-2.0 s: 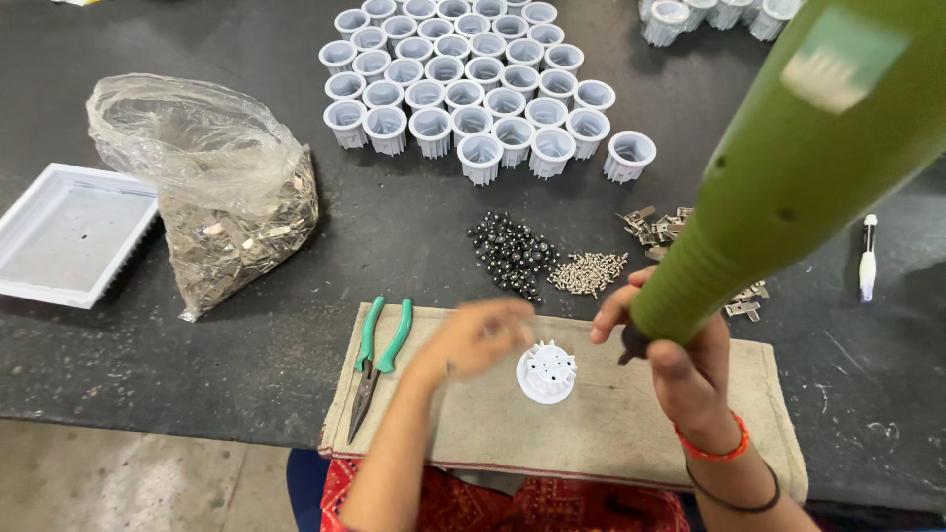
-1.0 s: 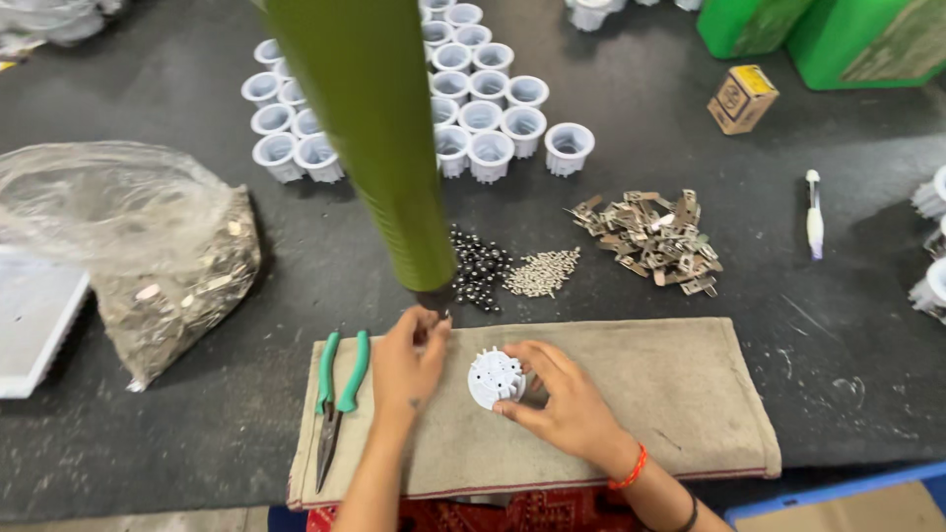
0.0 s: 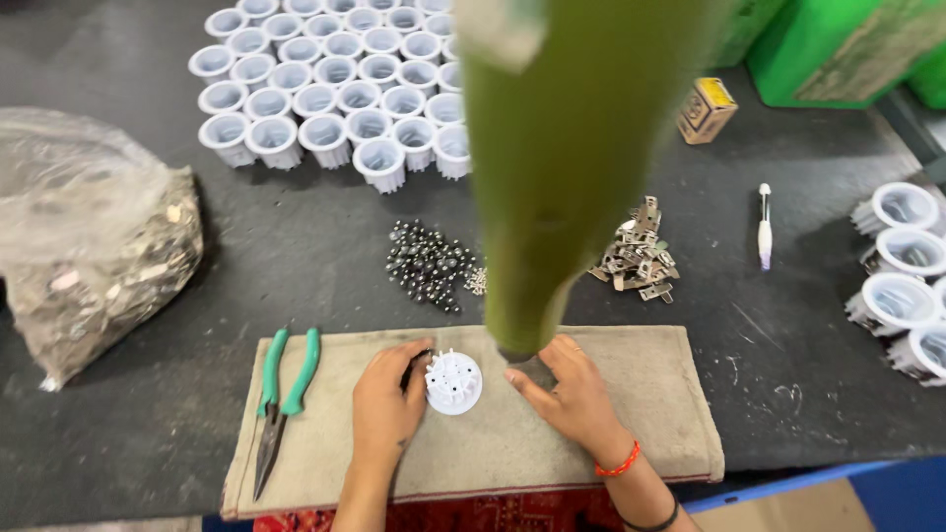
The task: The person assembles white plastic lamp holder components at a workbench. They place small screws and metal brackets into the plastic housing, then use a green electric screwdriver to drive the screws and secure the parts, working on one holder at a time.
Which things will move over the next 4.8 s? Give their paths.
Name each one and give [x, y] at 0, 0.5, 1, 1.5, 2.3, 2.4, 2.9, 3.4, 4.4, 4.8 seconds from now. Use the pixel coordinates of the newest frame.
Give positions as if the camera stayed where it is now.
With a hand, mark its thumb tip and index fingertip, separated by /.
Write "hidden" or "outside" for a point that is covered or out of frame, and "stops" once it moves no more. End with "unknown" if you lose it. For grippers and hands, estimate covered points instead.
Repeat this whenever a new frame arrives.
green electric screwdriver: [562, 148] [562, 148] [414, 171] [579, 180] [600, 204] [601, 204] [619, 223] [622, 236] [621, 239] [619, 253]
small black strip with screws: [424, 356] [417, 343] [459, 365] [468, 373] [477, 368] stops
left hand: [423, 364]/[426, 342] [422, 348]/[417, 334] [462, 373]/[454, 364] [459, 391]/[459, 377] [467, 387]/[468, 376] stops
right hand: [511, 376]/[523, 351] [594, 263]/[583, 246] [330, 253]/[346, 198] [472, 291]/[487, 244] [480, 305]/[496, 271] [481, 307]/[496, 267] [495, 316]/[511, 277] [497, 321]/[514, 279] [506, 304]/[527, 270] [505, 316]/[525, 279]

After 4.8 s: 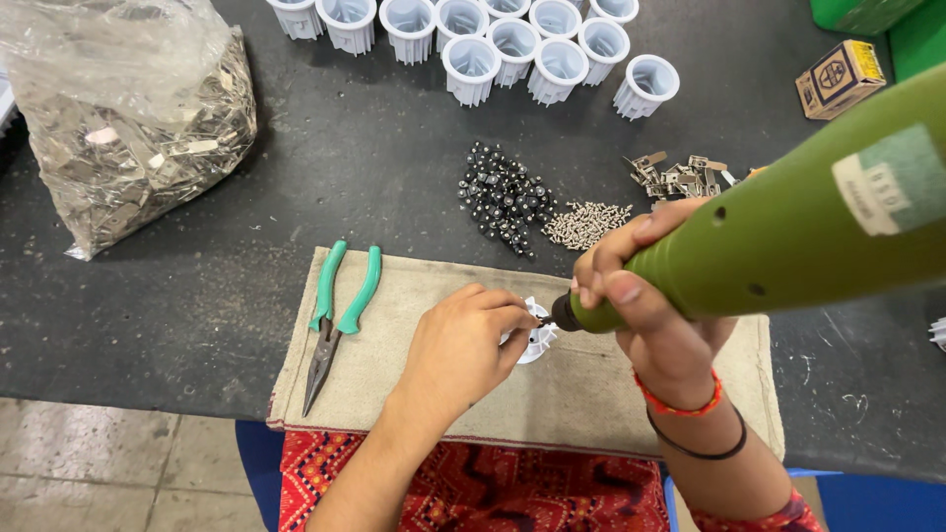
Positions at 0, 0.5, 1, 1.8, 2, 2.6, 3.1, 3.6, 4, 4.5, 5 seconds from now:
green electric screwdriver: [783, 229] [767, 227] [793, 204] [772, 223] [762, 220] [771, 194] [784, 208] [786, 220] [771, 230] [771, 231] [762, 235]
left hand: [524, 335]/[526, 326] [523, 338]/[524, 327] [538, 340]/[528, 307] [551, 358]/[523, 289] [552, 358]/[524, 291] [555, 355]/[533, 290] [553, 353]/[535, 306] [557, 353]/[528, 285] [557, 354]/[529, 290] [536, 333]/[529, 310] [554, 353]/[530, 288]
right hand: [623, 276]/[654, 238] [596, 281]/[631, 246] [622, 265]/[648, 227] [618, 273]/[643, 236] [606, 274]/[634, 238] [619, 257]/[641, 220] [622, 267]/[647, 228] [634, 271]/[655, 234] [614, 281]/[642, 244] [612, 278]/[640, 242] [587, 283]/[625, 232]

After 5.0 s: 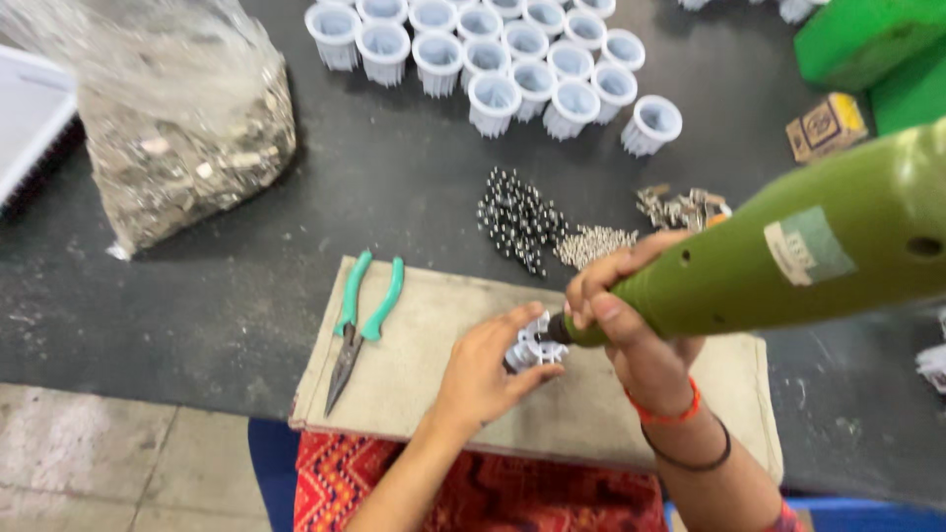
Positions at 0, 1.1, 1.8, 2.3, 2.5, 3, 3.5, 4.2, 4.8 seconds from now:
green electric screwdriver: [761, 259] [810, 254] [771, 210] [928, 169] [907, 166] [800, 237] [752, 268] [747, 251] [720, 275]
small black strip with screws: hidden [547, 334] [541, 331] [517, 306] [524, 314] [536, 338] [541, 343] [545, 340] [549, 344]
left hand: [560, 369]/[539, 306] [558, 371]/[532, 304] [553, 368]/[525, 304] [537, 346]/[509, 297] [544, 357]/[511, 299] [552, 372]/[527, 313] [557, 376]/[532, 316] stops
right hand: [600, 298]/[636, 253] [651, 288]/[678, 255] [614, 276]/[639, 236] [740, 240]/[740, 193] [695, 245]/[710, 204] [641, 283]/[658, 254] [617, 301]/[646, 276] [633, 286]/[655, 261] [643, 301]/[663, 274]

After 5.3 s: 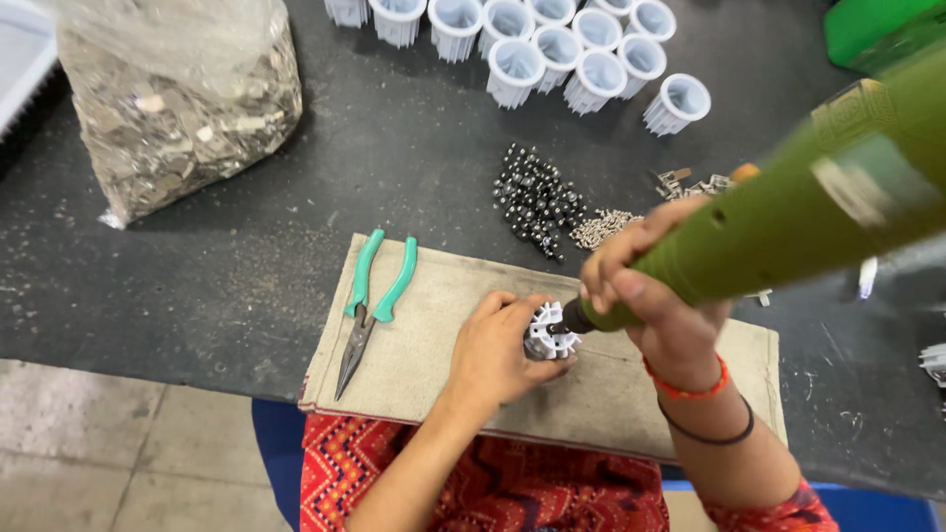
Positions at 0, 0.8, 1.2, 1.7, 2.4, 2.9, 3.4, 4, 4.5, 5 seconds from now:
green electric screwdriver: [776, 214] outside stops
white plastic lamp holder: [550, 332] [513, 319] [506, 320] [502, 323] [507, 313] [507, 318] [507, 319] [495, 293] [513, 297] [519, 314]
small black strip with screws: [557, 328] [515, 312] [506, 313] [502, 315] [508, 304] [507, 310] [508, 311] hidden hidden [542, 332]
left hand: [568, 361]/[550, 302] [534, 347]/[508, 290] [528, 348]/[506, 290] [523, 350]/[501, 293] [527, 341]/[503, 283] [530, 343]/[505, 287] [530, 345]/[505, 289] [520, 308]/[473, 250] [509, 302]/[483, 307] [512, 332]/[498, 312]
right hand: [628, 276]/[653, 243] outside/[838, 57] [630, 361]/[590, 327] [498, 460]/[512, 445] [475, 447]/[497, 443] [557, 356]/[561, 354] [555, 357]/[560, 339] [560, 352]/[566, 338] [562, 359]/[567, 342] [559, 363]/[564, 347]

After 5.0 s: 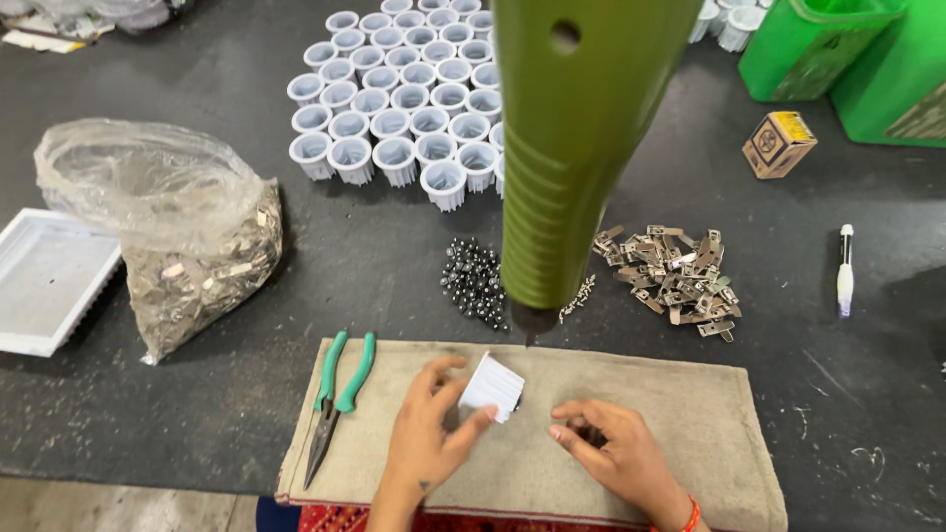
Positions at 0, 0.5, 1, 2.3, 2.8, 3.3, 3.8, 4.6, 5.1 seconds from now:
white plastic lamp holder: [492, 389] [489, 410] [481, 414] [477, 419] [497, 386] [501, 392] stops
small black strip with screws: [517, 403] [511, 423] [503, 429] [496, 433] hidden hidden hidden hidden hidden
flat metal bracket: hidden hidden hidden [584, 255] [576, 378] [583, 387] [573, 389] [509, 393] [507, 389]
left hand: [486, 407]/[473, 390] [483, 383]/[477, 395] [471, 389]/[467, 394] [464, 402]/[465, 396] [482, 385]/[481, 383] [488, 391]/[488, 389] [484, 398]/[484, 384] [516, 429]/[482, 353] [518, 406]/[497, 349]
right hand: [555, 434]/[558, 416] [626, 451]/[616, 404] unknown

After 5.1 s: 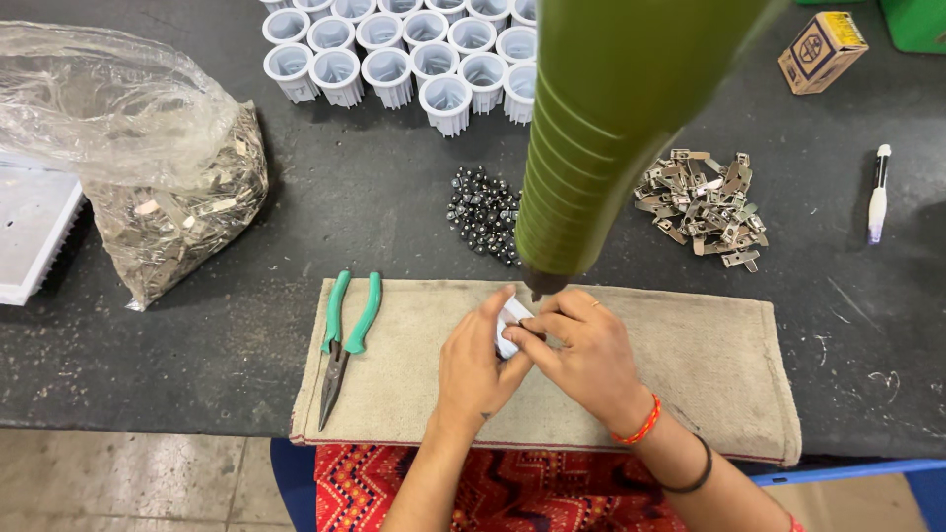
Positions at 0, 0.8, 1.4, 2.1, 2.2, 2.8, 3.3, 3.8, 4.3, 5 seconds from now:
white plastic lamp holder: [513, 328] [519, 328] [523, 326] [521, 328] [522, 328] [526, 325] [522, 326] [523, 328] [524, 327] [537, 319]
flat metal bracket: [519, 325] [520, 329] [525, 327] [525, 320] [525, 320] [531, 324] [528, 317] [533, 323] [533, 322] [540, 319]
left hand: [529, 342]/[507, 285] [538, 341]/[520, 288] [546, 338]/[523, 284] [547, 342]/[525, 284] [547, 343]/[525, 284] [549, 338]/[527, 282] [553, 342]/[527, 282] [551, 339]/[525, 280] [550, 338]/[524, 281] [558, 333]/[531, 277]
right hand: [512, 337]/[526, 324] [586, 259]/[586, 247] [564, 330]/[557, 311] [547, 341]/[535, 332] [547, 340]/[538, 331] [550, 330]/[549, 318] [549, 338]/[537, 326] [549, 335]/[542, 328] [544, 326]/[544, 317] [562, 309]/[560, 298]

